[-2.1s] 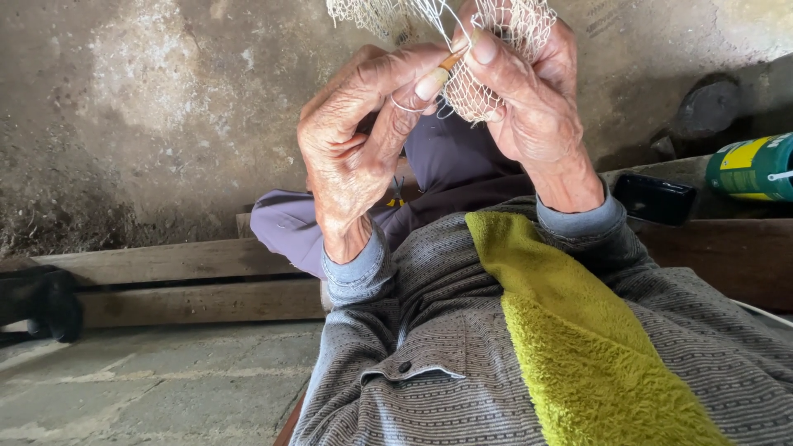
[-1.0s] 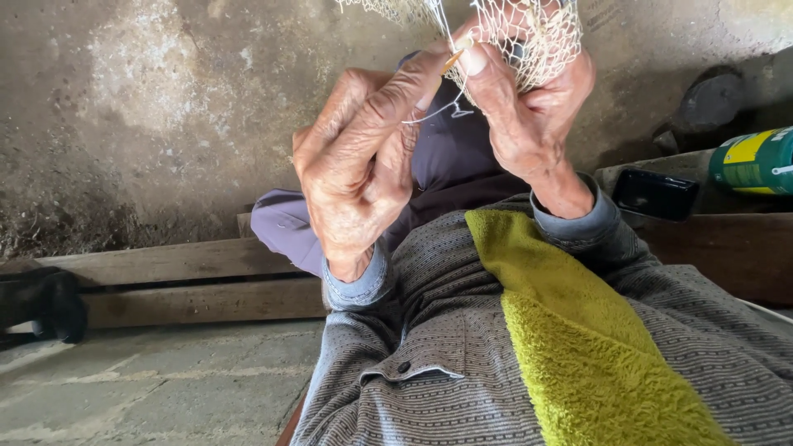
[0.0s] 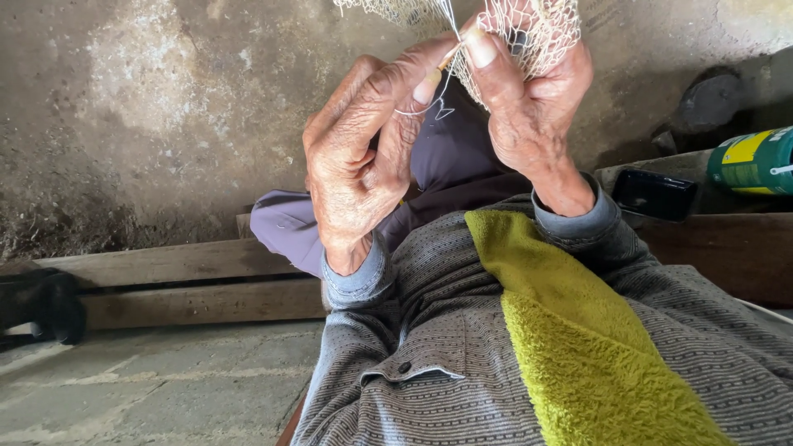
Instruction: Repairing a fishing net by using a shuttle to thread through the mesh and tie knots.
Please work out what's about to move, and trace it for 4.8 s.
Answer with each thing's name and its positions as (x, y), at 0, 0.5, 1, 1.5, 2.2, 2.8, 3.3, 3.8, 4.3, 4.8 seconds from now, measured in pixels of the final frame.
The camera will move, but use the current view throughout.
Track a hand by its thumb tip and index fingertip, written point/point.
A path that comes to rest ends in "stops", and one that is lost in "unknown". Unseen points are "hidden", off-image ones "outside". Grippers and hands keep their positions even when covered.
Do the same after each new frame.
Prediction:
left hand: (426, 86)/(440, 47) (426, 86)/(447, 47) (426, 83)/(449, 45) (429, 86)/(447, 44) (431, 84)/(441, 47) (431, 87)/(442, 55) (431, 89)/(441, 47) (426, 83)/(424, 41) (437, 78)/(437, 35) (430, 77)/(434, 39)
right hand: (473, 31)/(482, 44) (477, 30)/(487, 50) (482, 32)/(484, 49) (478, 33)/(480, 37) (472, 33)/(476, 49) (477, 46)/(479, 47) (476, 41)/(475, 54) (473, 36)/(468, 39) (460, 47)/(467, 41) (477, 30)/(472, 30)

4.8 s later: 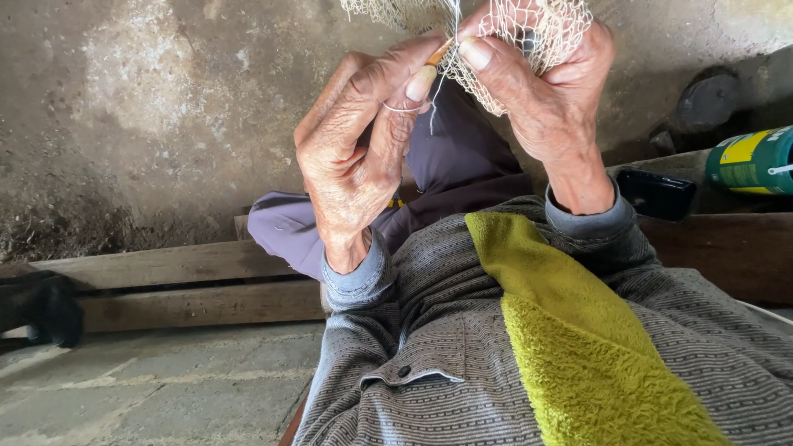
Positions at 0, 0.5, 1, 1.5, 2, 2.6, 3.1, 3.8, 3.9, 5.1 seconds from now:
wooden netting shuttle with white twine: (428, 64) hidden hidden hidden hidden hidden hidden hidden hidden (446, 72)
left hand: (423, 81)/(426, 43) (425, 76)/(438, 35) (430, 83)/(454, 47) (430, 91)/(454, 47) (433, 86)/(447, 47) (433, 88)/(445, 50) (433, 85)/(446, 53) (426, 80)/(445, 49) (419, 123)/(442, 49) (425, 84)/(439, 51)
right hand: (470, 33)/(465, 33) (482, 39)/(475, 49) (483, 45)/(473, 50) (481, 45)/(476, 60) (476, 50)/(467, 54) (476, 48)/(470, 55) (474, 50)/(468, 54) (473, 46)/(467, 53) (471, 49)/(468, 58) (469, 51)/(464, 62)

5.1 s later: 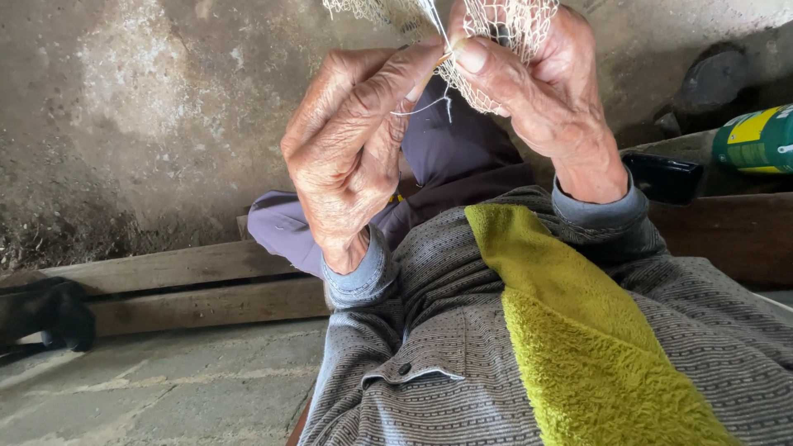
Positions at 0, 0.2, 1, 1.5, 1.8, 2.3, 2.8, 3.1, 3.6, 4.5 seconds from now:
cream mesh fishing net: (496, 27) (498, 26) (500, 29) (494, 27) (499, 23) (479, 32) (413, 24) (429, 12) outside outside
wooden netting shuttle with white twine: (431, 68) (368, 109) (435, 74) (436, 80) (436, 66) (421, 93) (297, 85) (268, 121) (273, 141) (199, 158)
left hand: (411, 81)/(423, 47) (402, 73)/(422, 48) (423, 87)/(433, 56) (437, 94)/(427, 69) (417, 91)/(425, 71) (412, 99)/(408, 86) (304, 103)/(281, 81) (275, 133)/(264, 105) (273, 164)/(277, 85) (136, 203)/(132, 145)
right hand: (456, 44)/(453, 55) (454, 40)/(459, 62) (465, 59)/(460, 60) (465, 70)/(454, 60) (460, 60)/(453, 60) (438, 65)/(436, 55) (387, 67)/(384, 48) (428, 43)/(424, 34) (461, 47)/(489, 31) (438, 25)/(435, 22)

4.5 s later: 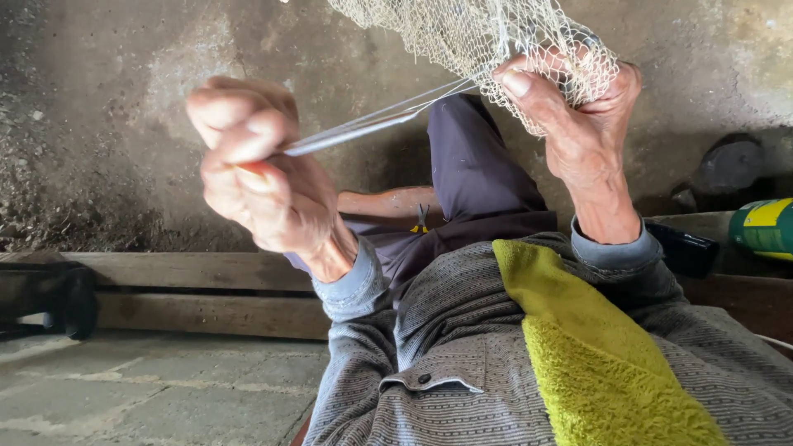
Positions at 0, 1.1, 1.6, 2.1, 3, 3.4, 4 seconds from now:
cream mesh fishing net: (502, 43) (526, 62) (515, 52) (513, 52) (498, 59) (500, 58) (509, 62)
wooden netting shuttle with white twine: (325, 141) (278, 142) (427, 165) (472, 191) (581, 220) (518, 239) (421, 154)
left hand: (270, 169)/(281, 122) (210, 161)/(226, 127) (382, 135)/(424, 124) (448, 114)/(475, 134) (592, 209)/(634, 239) (517, 224)/(541, 213) (468, 117)/(463, 106)
right hand: (509, 74)/(506, 72) (539, 92)/(547, 80) (530, 105)/(543, 80) (534, 113)/(593, 84) (535, 97)/(512, 97) (544, 93)/(515, 92) (570, 84)/(544, 74)

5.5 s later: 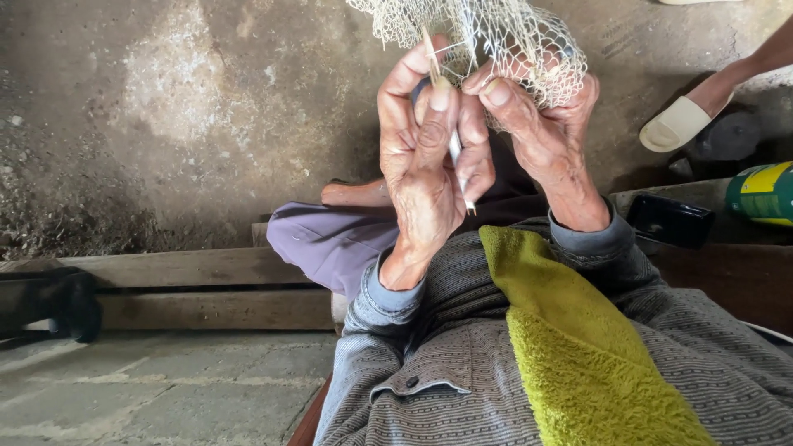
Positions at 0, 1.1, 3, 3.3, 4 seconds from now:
wooden netting shuttle with white twine: (450, 126) (152, 191) hidden hidden hidden
left hand: (435, 95)/(439, 42) (52, 226)/(70, 180) (293, 125)/(323, 60) (369, 50)/(349, 26) outside/(370, 5)
right hand: (487, 81)/(474, 83) (500, 65)/(484, 64) (512, 59)/(521, 25) (509, 74)/(517, 61) (494, 81)/(495, 46)

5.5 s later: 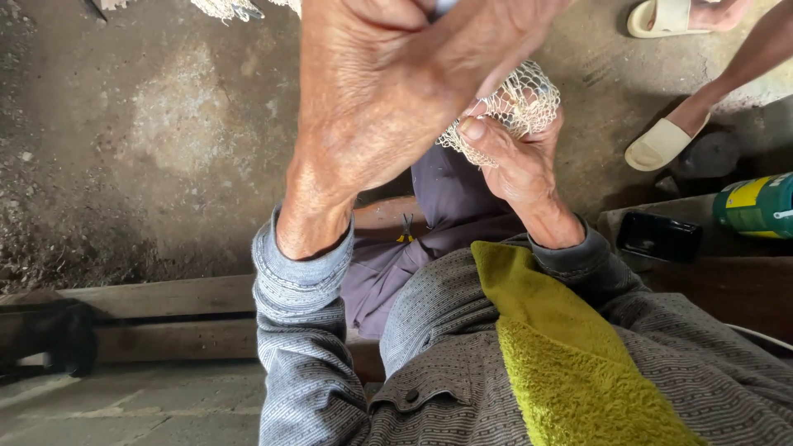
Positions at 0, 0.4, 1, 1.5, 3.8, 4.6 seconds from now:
cream mesh fishing net: (508, 102) (393, 45) (455, 56) (455, 58) (407, 54) (441, 48)
wooden netting shuttle with white twine: (444, 6) (722, 41) (623, 228) (611, 291) (443, 206) (396, 158)
left hand: outside/(451, 71) (583, 100)/(588, 20) (659, 156)/(711, 117) (602, 223)/(704, 181) (485, 162)/(510, 123) (451, 109)/(443, 97)
right hand: (469, 129)/(509, 83) (475, 135)/(502, 92) (504, 172)/(514, 139) (517, 127)/(517, 77) (518, 138)/(493, 89) (472, 81)/(474, 69)

